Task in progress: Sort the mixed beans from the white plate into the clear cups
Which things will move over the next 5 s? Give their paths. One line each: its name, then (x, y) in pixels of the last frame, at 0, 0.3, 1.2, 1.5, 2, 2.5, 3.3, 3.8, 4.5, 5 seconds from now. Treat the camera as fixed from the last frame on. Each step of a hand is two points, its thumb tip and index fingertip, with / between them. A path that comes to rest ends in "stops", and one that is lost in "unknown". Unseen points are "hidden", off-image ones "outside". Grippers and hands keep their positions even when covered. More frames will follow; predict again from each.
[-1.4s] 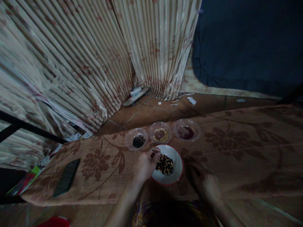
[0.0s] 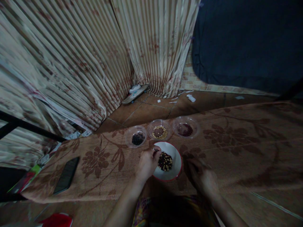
metal tweezers: (156, 150) (156, 150) (157, 149) (157, 149) (156, 149) (149, 141) (149, 150) (151, 151) stops
left hand: (159, 152)/(163, 152) (160, 151)/(164, 151) (160, 151)/(164, 151) (160, 151)/(164, 151) (159, 151)/(162, 152) (154, 141)/(155, 141) (153, 153)/(155, 151) (155, 153)/(156, 151) stops

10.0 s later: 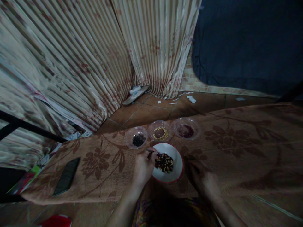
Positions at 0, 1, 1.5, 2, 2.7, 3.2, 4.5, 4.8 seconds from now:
metal tweezers: (151, 151) (153, 153) (154, 153) (154, 153) (150, 148) (146, 135) (153, 156) (154, 156)
left hand: (156, 152)/(158, 153) (158, 155)/(159, 155) (157, 154)/(159, 155) (158, 154)/(159, 154) (154, 148)/(154, 148) (152, 136)/(153, 135) (157, 157)/(160, 156) (157, 157)/(160, 156)

